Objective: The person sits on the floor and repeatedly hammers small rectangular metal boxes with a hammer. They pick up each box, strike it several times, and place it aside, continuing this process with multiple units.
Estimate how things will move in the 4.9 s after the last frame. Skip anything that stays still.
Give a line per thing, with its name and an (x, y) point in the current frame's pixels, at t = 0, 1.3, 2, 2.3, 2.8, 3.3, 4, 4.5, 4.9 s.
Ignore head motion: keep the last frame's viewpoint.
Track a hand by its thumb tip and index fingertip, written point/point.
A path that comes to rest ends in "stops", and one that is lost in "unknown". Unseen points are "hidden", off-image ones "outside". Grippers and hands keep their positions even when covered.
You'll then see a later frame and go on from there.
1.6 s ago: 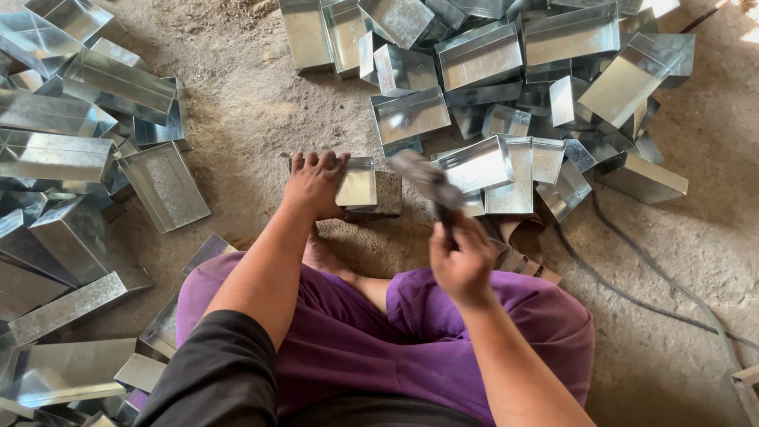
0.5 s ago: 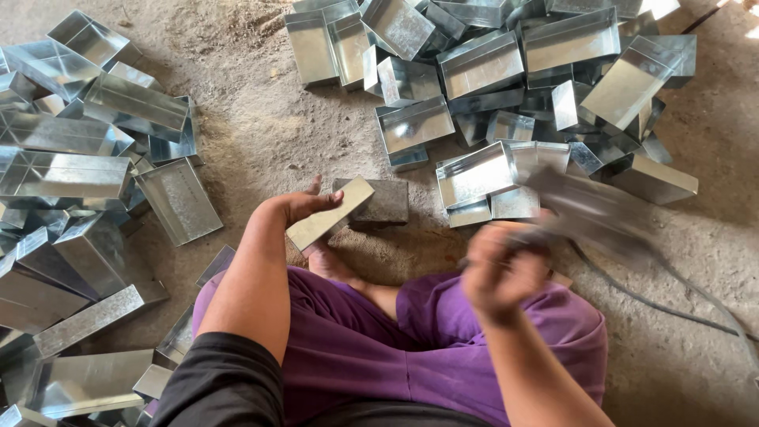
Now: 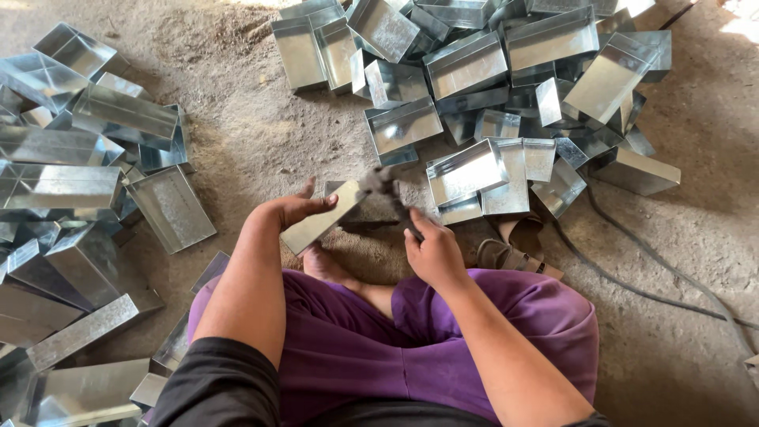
ball-peen hammer: (395, 202) (403, 205) (592, 153) (542, 115) (446, 111) (414, 130) (467, 201) (452, 203) (453, 204)
rectangular sheet-metal box: (324, 217) (339, 215) (381, 190) (384, 187) (385, 190) (385, 187) (366, 191) (353, 212) (340, 201)
left hand: (334, 201)/(305, 181) (344, 207)/(316, 205) (357, 185)/(350, 168) (357, 185)/(351, 164) (357, 186)/(353, 174) (357, 187)/(353, 175) (343, 181)/(335, 167) (348, 192)/(308, 144) (316, 191)/(304, 135)
right hand: (406, 230)/(410, 208) (414, 227)/(414, 205) (544, 203)/(545, 199) (485, 167)/(479, 168) (442, 171)/(451, 141) (417, 180)/(424, 150) (456, 223)/(455, 213) (444, 225)/(443, 215) (444, 226)/(443, 224)

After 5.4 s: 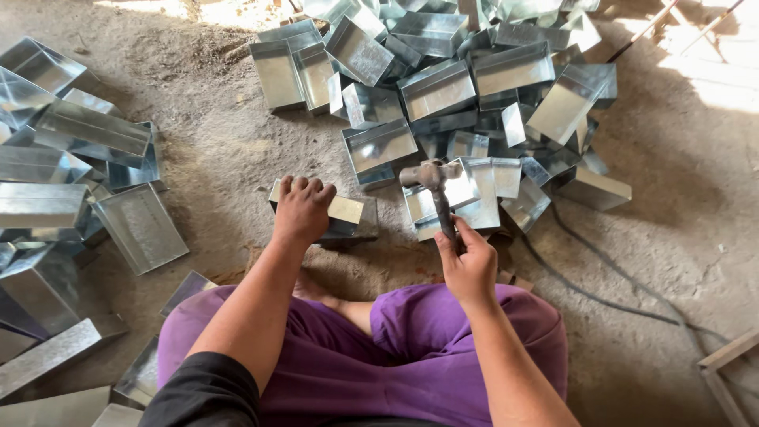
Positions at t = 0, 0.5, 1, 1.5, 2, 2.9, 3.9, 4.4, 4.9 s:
ball-peen hammer: (441, 204) (406, 201) (533, 151) (451, 181) (421, 208) (407, 221) (381, 223) (368, 246) (364, 246)
rectangular sheet-metal box: (323, 210) (322, 209) (369, 206) (346, 216) (337, 220) (327, 215) (300, 236) (446, 246) hidden
left hand: (320, 200)/(330, 192) (322, 194)/(326, 190) (346, 199)/(347, 189) (340, 199)/(346, 194) (334, 200)/(342, 196) (333, 251)/(319, 185) (308, 242)/(282, 202) (427, 265)/(470, 206) (296, 231)/(279, 194)
right hand: (438, 233)/(446, 217) (410, 229)/(416, 215) (486, 194)/(499, 165) (450, 221)/(461, 198) (424, 229)/(432, 212) (418, 242)/(422, 224) (384, 241)/(392, 229) (368, 262)/(372, 250) (367, 272)/(374, 251)

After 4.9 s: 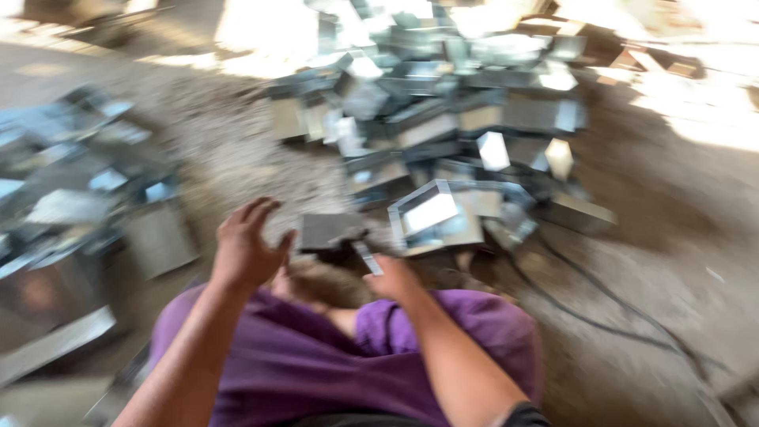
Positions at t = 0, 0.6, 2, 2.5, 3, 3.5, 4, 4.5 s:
ball-peen hammer: (364, 254) (402, 244) (402, 225) (392, 221) (507, 194) (394, 215) (592, 207) (431, 197)
rectangular sheet-metal box: (205, 293) (205, 293) (317, 215) (333, 209) (321, 234) (320, 236) (349, 191) (348, 193)
left hand: (294, 233)/(280, 200) (200, 362)/(181, 346) (315, 230)/(323, 226) (340, 246)/(330, 185) (334, 225)/(310, 200) (332, 229)/(308, 198) (359, 227)/(326, 175) (357, 230)/(326, 176)
right hand: (366, 278)/(374, 259) (399, 263)/(404, 262) (406, 251)/(412, 232) (405, 244)/(406, 219) (468, 228)/(477, 215) (405, 245)/(411, 223) (519, 239)/(545, 215) (426, 234)/(431, 214)

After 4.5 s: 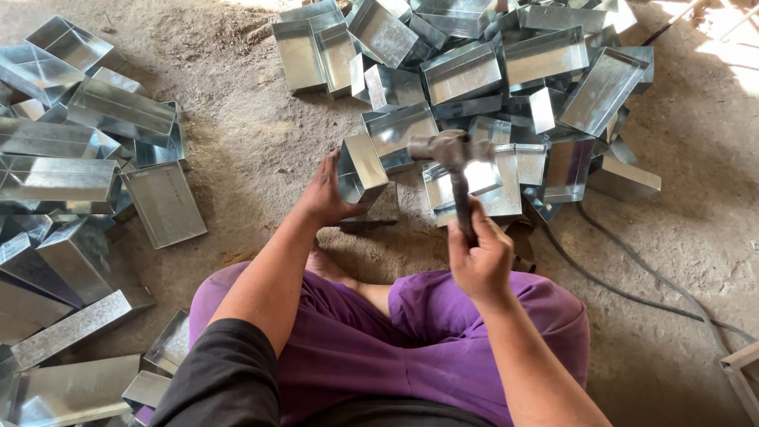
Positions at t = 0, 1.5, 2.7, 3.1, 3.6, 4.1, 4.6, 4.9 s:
ball-peen hammer: (458, 180) (444, 188) (449, 111) (393, 168) (460, 187) (460, 202) (405, 213) (405, 222)
rectangular sheet-metal box: (362, 172) (340, 201) (390, 186) (390, 187) (355, 208) (348, 182) (344, 184) (341, 185)
left hand: (367, 210)/(333, 149) (329, 183)/(331, 176) (365, 193)/(360, 168) (366, 194)/(361, 167) (365, 183)/(374, 163) (324, 179)/(325, 178) (321, 179)/(320, 172) (319, 182)/(317, 169)
right hand: (449, 222)/(455, 200) (439, 219)/(440, 203) (448, 182)/(450, 156) (415, 197)/(421, 179) (459, 225)/(464, 208) (456, 239)/(469, 214) (417, 246)/(421, 218) (418, 251)/(420, 229)

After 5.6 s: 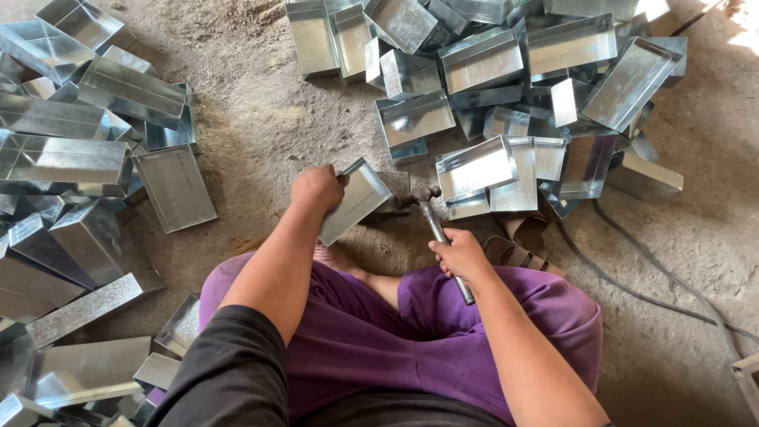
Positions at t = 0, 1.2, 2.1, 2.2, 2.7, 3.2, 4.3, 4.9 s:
ball-peen hammer: (431, 221) (443, 194) (460, 181) (526, 160) (417, 193) (428, 187) (459, 207) (445, 199)
rectangular sheet-metal box: (350, 202) (357, 193) (352, 194) (338, 206) (331, 209) (349, 190) (362, 192) (368, 193)
left hand: (342, 179)/(331, 179) (364, 179)/(364, 165) (361, 222)/(343, 161) (352, 203)/(323, 164) (341, 194)/(313, 170) (361, 220)/(340, 160) (349, 193)/(360, 143) (362, 230)/(363, 161)
right hand: (430, 243)/(429, 242) (449, 230)/(458, 215) (464, 220)/(471, 204) (508, 214)/(524, 189) (429, 226)/(438, 205) (443, 223)/(453, 200) (450, 225)/(450, 231) (439, 227)/(437, 226)

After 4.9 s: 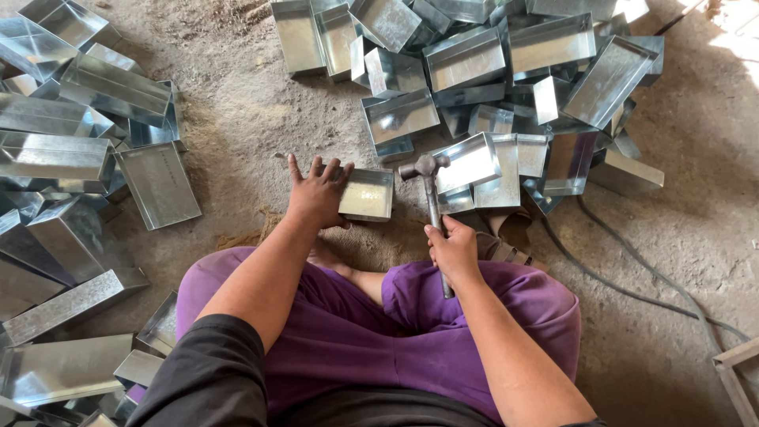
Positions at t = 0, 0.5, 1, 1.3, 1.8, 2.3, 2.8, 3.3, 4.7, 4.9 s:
ball-peen hammer: (432, 199) (429, 188) (420, 202) (395, 223) (393, 225) (411, 223) (433, 206) (428, 214) hidden hidden
rectangular sheet-metal box: (356, 193) (356, 196) (345, 195) (333, 215) (672, 3) hidden hidden hidden hidden hidden
rectangular sheet-metal box: hidden hidden hidden hidden hidden hidden outside outside (116, 236) (215, 251)
left hand: (349, 230)/(351, 161) (348, 232)/(350, 163) (345, 233)/(334, 166) (326, 258)/(327, 180) (542, 51)/outside (196, 343)/(199, 330) (153, 420)/(135, 394) outside (141, 269)/(45, 224) outside
right hand: (426, 227)/(424, 226) (430, 223)/(438, 209) (417, 231)/(420, 223) (398, 251)/(404, 238) (394, 256)/(401, 235) (407, 251)/(412, 245) (429, 240)/(434, 215) (429, 243)/(435, 226) unknown

